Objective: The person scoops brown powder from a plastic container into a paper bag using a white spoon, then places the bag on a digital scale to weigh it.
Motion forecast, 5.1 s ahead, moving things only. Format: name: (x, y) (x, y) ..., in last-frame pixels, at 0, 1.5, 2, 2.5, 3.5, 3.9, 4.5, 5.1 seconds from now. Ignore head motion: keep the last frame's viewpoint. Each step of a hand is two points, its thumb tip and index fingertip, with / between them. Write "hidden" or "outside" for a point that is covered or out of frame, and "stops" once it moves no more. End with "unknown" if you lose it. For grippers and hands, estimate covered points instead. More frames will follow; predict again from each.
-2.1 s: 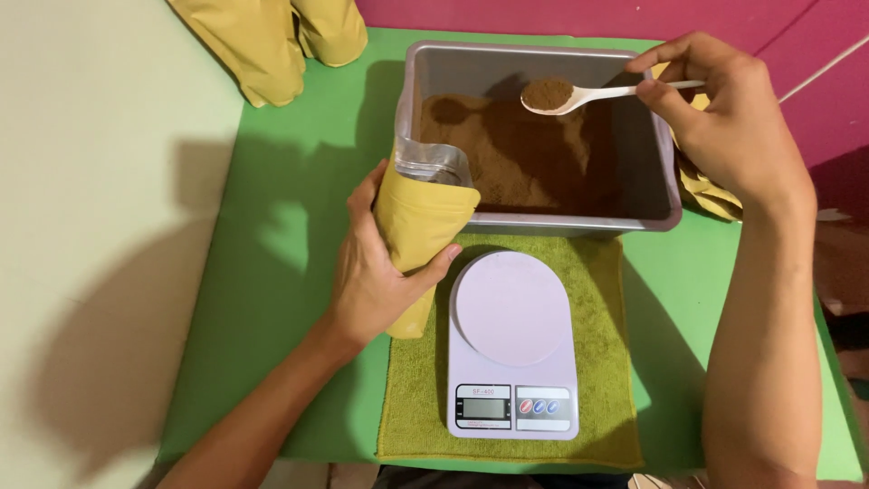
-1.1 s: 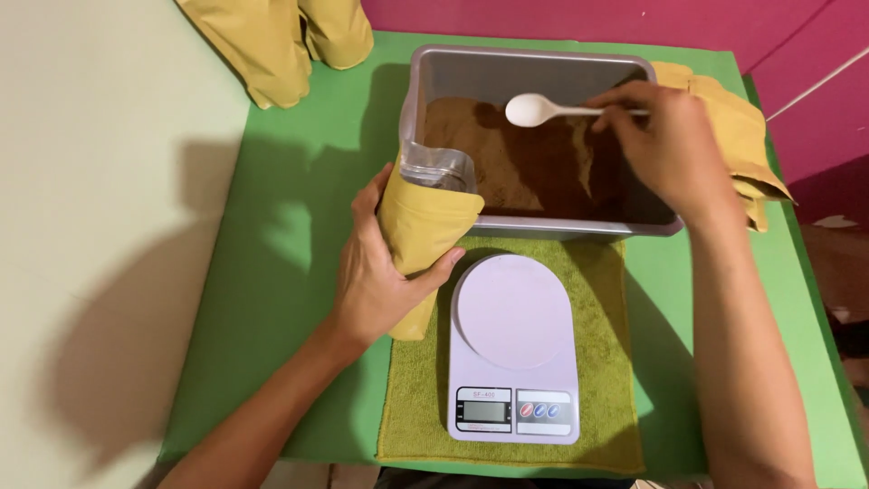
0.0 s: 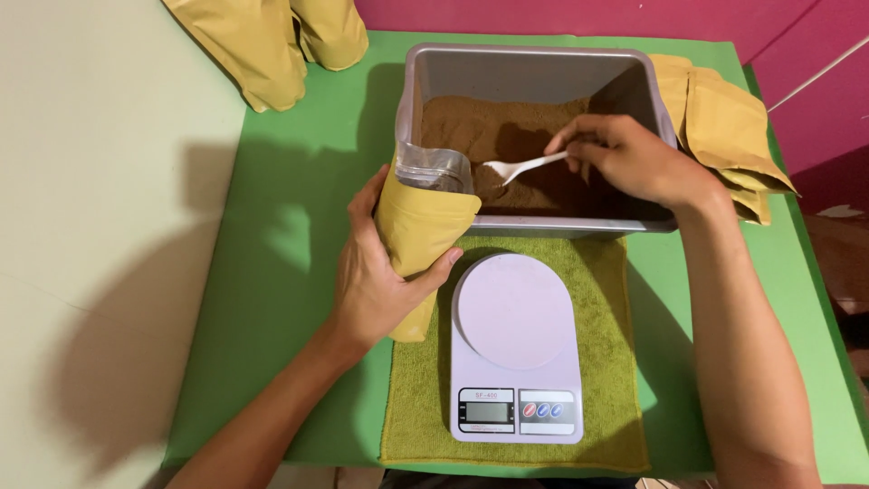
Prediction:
white plastic spoon: (540, 160) (577, 113) (564, 110) (588, 122) (630, 146) (556, 181) (541, 198) (539, 142)
right hand: (571, 146)/(548, 157) (632, 104)/(603, 93) (611, 101)/(584, 98) (642, 103)/(609, 110) (693, 131)/(649, 142) (575, 175)/(566, 181) (556, 188)/(543, 192) (569, 139)/(556, 142)

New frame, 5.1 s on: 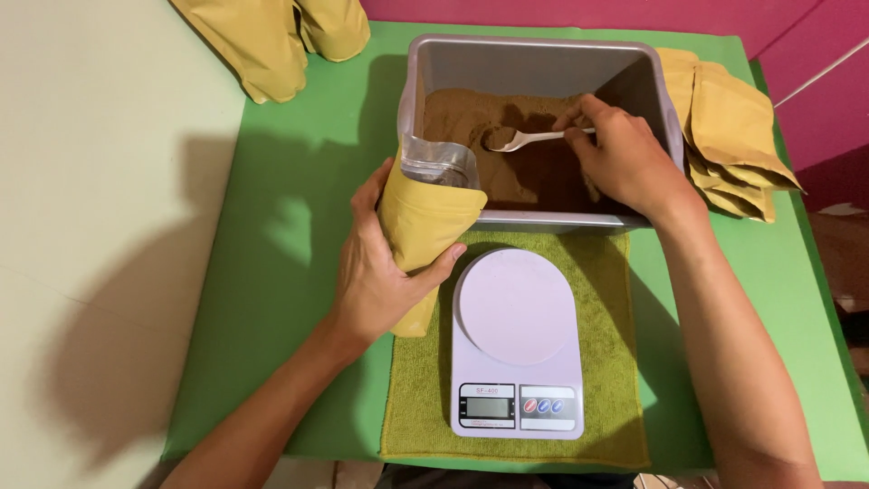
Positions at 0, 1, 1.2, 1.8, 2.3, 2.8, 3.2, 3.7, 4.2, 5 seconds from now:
white plastic spoon: (543, 136) (564, 99) (568, 99) (579, 92) (592, 78) (525, 155) (656, 65) (605, 94) (516, 119) (509, 148)
yellow foil-lined paper bag: (426, 228) (424, 228) (424, 228) (425, 229) (426, 228) (433, 234) (424, 295) (370, 240) (405, 228) (414, 221)
left hand: (460, 251)/(385, 168) (461, 253)/(386, 167) (460, 253)/(386, 167) (460, 252)/(385, 165) (461, 254)/(384, 169) (469, 265)/(380, 178) (410, 282)/(366, 249) (418, 248)/(353, 197) (442, 242)/(361, 163) (455, 246)/(360, 159)
right hand: (574, 133)/(560, 136) (603, 103)/(592, 77) (615, 101)/(590, 91) (622, 95)/(613, 73) (639, 82)/(627, 59) (606, 158)/(570, 148) (743, 64)/(711, 75) (654, 96)/(622, 88) (540, 127)/(523, 122) (544, 136)/(524, 132)

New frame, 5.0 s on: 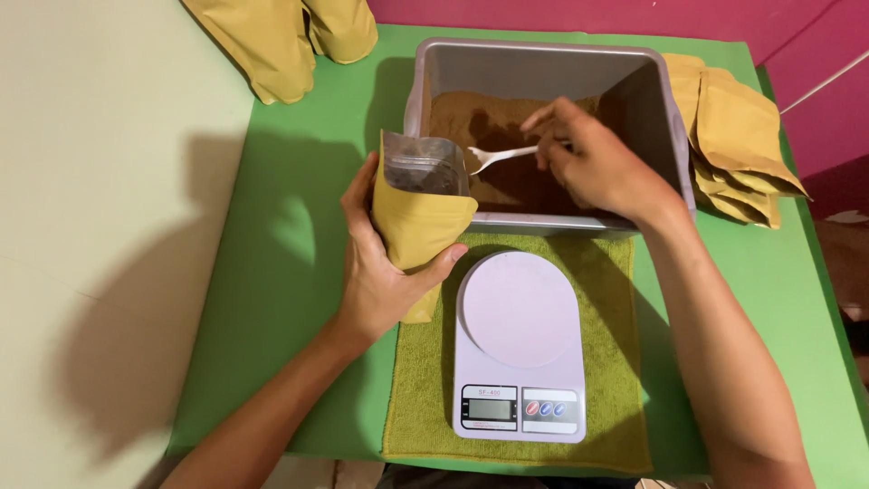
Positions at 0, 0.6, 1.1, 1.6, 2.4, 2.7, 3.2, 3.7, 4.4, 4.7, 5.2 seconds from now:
white plastic spoon: (516, 152) (570, 107) (599, 86) (566, 120) (506, 178) (536, 155) (602, 140) (635, 144) (652, 123) (633, 106) (596, 121)
right hand: (552, 141)/(531, 137) (623, 102)/(588, 95) (665, 82)/(631, 61) (640, 112)/(594, 102) (530, 182)/(513, 175) (564, 163)/(545, 159) (632, 143)/(614, 143) (674, 138)/(656, 144) (681, 125)/(663, 123) (661, 111)/(642, 107) (613, 119)/(596, 117)

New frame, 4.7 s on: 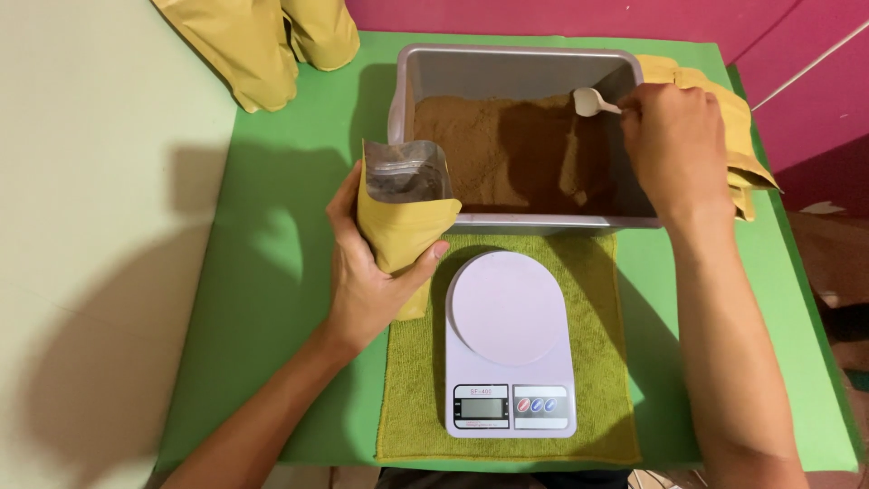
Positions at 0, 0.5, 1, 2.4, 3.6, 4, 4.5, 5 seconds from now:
white plastic spoon: (611, 107) (577, 122) (569, 115) (612, 77) (628, 78) (610, 81) (603, 79) (594, 76)
right hand: (638, 111)/(619, 107) (593, 120)/(576, 118) (616, 106)/(582, 104) (656, 81)/(637, 72) (666, 76)/(658, 62) (645, 84)/(637, 57) (636, 78)/(629, 71) (642, 76)/(637, 57)

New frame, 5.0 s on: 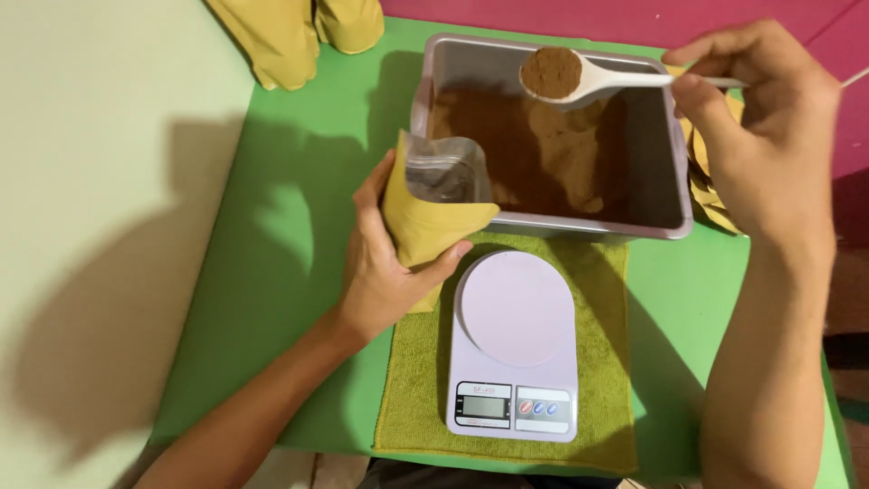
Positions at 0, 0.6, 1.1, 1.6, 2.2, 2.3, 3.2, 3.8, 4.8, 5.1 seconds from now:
white plastic spoon: (631, 79) (645, 108) (616, 147) (659, 201) stops
yellow foil-lined paper bag: (434, 221) (426, 262) (416, 224) (415, 245) (411, 223) (409, 221) (461, 270) (572, 305) (581, 322) (589, 343)
white digital kitchen scale: (513, 346) (513, 346) (513, 346) (513, 346) (517, 341) (517, 341) (623, 354) (518, 357) (526, 360) (526, 360)
left hand: (466, 247)/(384, 161) (467, 272)/(366, 204) (458, 257)/(356, 165) (427, 262)/(383, 177) (420, 219)/(392, 190) (422, 214)/(390, 200) (459, 249)/(440, 224) (515, 294)/(521, 229) (513, 331)/(501, 322) (509, 347)/(497, 296)
right hand: (683, 82)/(680, 62) (733, 123)/(705, 115) (658, 140)/(637, 134) (555, 377)/(571, 310) (440, 388)/(543, 288) (450, 396)/(546, 288) (588, 424)/(689, 306) (494, 405)/(616, 313) (601, 329)/(617, 323) (633, 335)/(647, 315)

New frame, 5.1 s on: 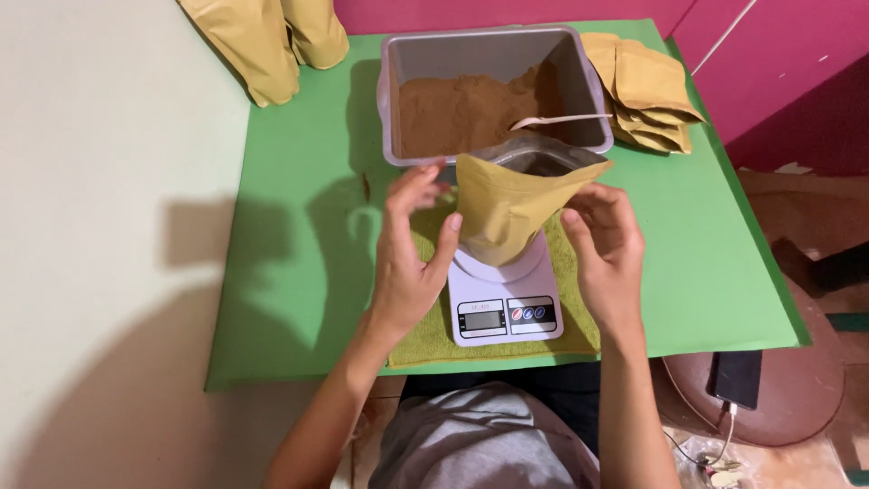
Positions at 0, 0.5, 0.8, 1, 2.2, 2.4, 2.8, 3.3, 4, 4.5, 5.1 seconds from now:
yellow foil-lined paper bag: (515, 202) (533, 200) (534, 199) (517, 199) stops
left hand: (462, 219)/(445, 181) (546, 177)/(525, 167) (555, 170)/(522, 177) (476, 197)/(464, 147) (460, 261)/(459, 232) (462, 260)/(460, 240) (461, 250)/(458, 248) (453, 249)/(453, 249) (455, 251)/(454, 247) (456, 251)/(455, 248) (445, 257)/(452, 239)
right hand: (565, 215)/(571, 197) (541, 245)/(539, 235) (540, 241)/(543, 236) (544, 243)/(541, 239) (536, 242)/(539, 241) (536, 242)/(539, 239) (537, 244)/(538, 238) (536, 241)/(539, 238) (537, 243)/(538, 239) (536, 244)/(541, 243) (540, 240)/(547, 223)

